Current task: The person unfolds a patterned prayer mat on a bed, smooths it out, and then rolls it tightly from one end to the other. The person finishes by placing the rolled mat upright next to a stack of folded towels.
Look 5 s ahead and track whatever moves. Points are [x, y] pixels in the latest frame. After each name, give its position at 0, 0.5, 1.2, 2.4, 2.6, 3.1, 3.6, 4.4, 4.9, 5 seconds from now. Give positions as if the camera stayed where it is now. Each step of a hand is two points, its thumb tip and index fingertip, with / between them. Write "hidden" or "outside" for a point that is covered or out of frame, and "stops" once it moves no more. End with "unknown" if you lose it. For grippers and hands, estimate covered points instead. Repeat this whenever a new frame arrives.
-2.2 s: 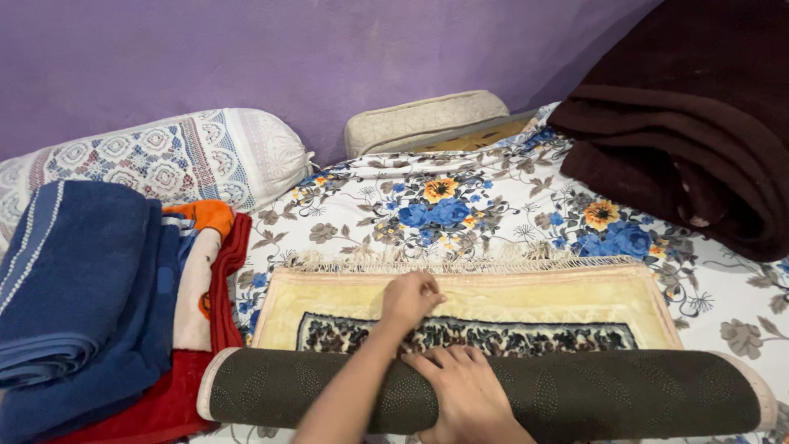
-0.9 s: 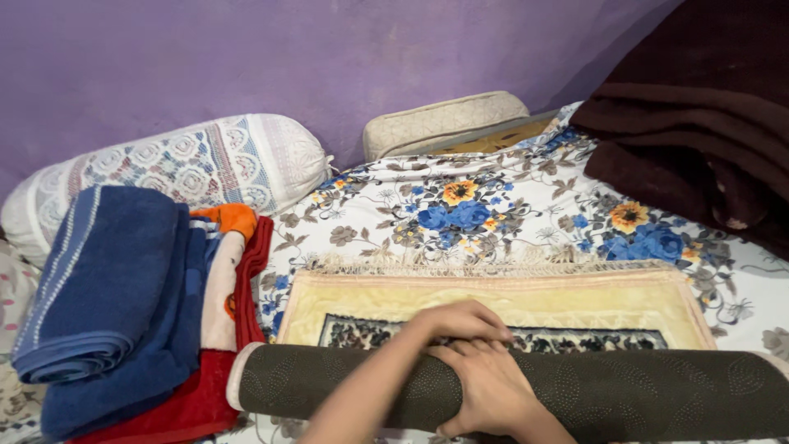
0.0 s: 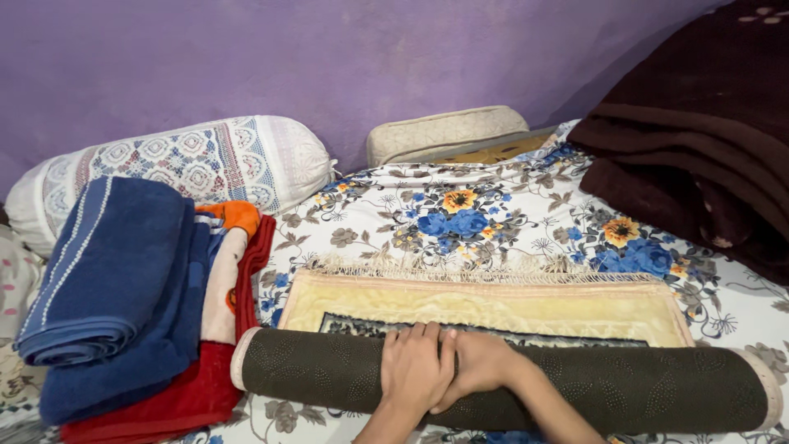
yellow prayer mat with dark backing: [498, 375] [501, 372] [491, 358] [504, 420] [507, 420] [506, 390] [503, 369] [503, 344] [501, 329] [503, 327]
left hand: [453, 331]/[438, 336] [446, 326]/[436, 345] [452, 318]/[449, 314] outside/[431, 375] [445, 441]/[446, 378] [423, 427]/[436, 344] [425, 397]/[438, 326] [429, 378]/[435, 307] [409, 364]/[434, 285] [406, 362]/[431, 286]
right hand: [442, 414]/[446, 369] [505, 320]/[497, 312] [477, 408]/[468, 320] [478, 431]/[461, 392] outside/[455, 374] [482, 428]/[454, 343] [476, 415]/[453, 327] [488, 365]/[450, 318] [469, 374]/[441, 291] [466, 369]/[442, 292]

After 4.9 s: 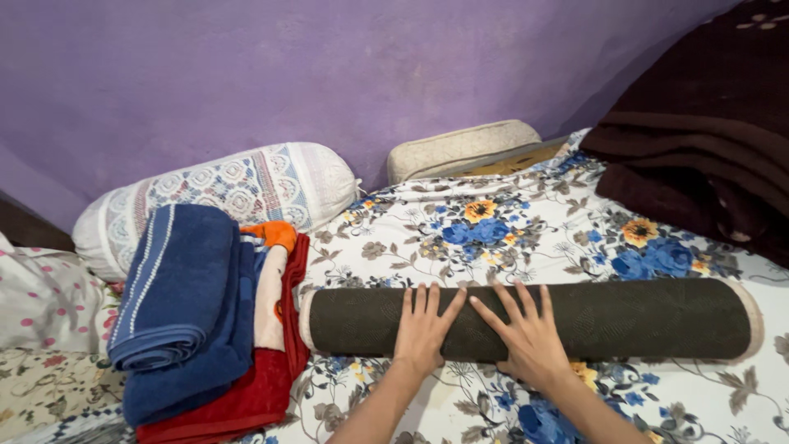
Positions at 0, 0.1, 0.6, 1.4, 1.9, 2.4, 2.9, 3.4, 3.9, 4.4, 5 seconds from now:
yellow prayer mat with dark backing: [528, 322] [529, 321] [527, 303] [514, 302] [464, 326] [460, 336] [414, 359] [334, 321] [309, 280] [303, 275] [294, 278]
left hand: [440, 359]/[461, 283] [437, 357]/[458, 284] [437, 317]/[443, 341] [436, 293]/[432, 305] [444, 304]/[453, 308] [417, 298]/[442, 295] [401, 390]/[392, 354] [317, 350]/[308, 312] [293, 305]/[281, 281] [292, 307]/[278, 280] [280, 306]/[260, 277]
right hand: [498, 367]/[469, 288] [495, 363]/[469, 290] [494, 340]/[471, 264] [505, 334]/[488, 265] [460, 344]/[480, 291] [485, 339]/[480, 340] [428, 367]/[436, 320] [342, 316]/[356, 276] [318, 284]/[330, 258] [314, 286]/[326, 256] [312, 273]/[311, 288]

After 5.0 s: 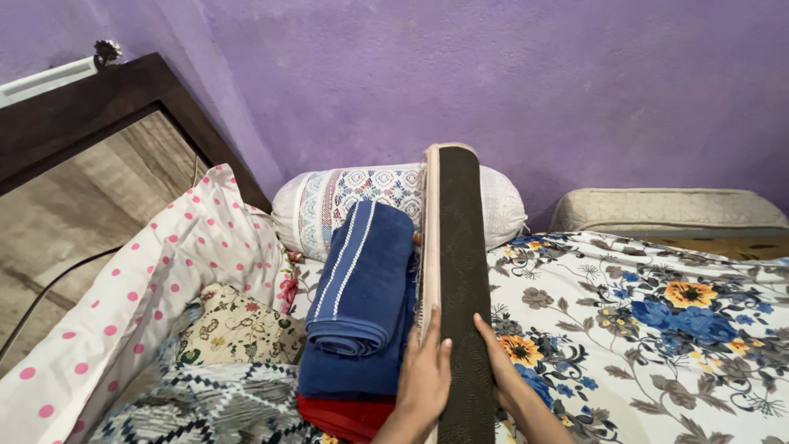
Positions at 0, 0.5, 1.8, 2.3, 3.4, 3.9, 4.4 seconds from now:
yellow prayer mat with dark backing: [459, 314] [493, 328] [459, 297] [469, 300] [468, 305] [466, 307] [442, 326]
left hand: [446, 342]/[432, 305] [486, 365]/[471, 335] [437, 296]/[415, 277] [463, 310]/[430, 295] [465, 366]/[461, 349] [396, 410]/[391, 431] [270, 270]/[317, 364]
right hand: [478, 317]/[461, 326] [497, 361]/[525, 333] [470, 303]/[498, 278] [480, 331]/[507, 315] [478, 374]/[496, 343] [463, 423]/[452, 387] [471, 297]/[461, 372]

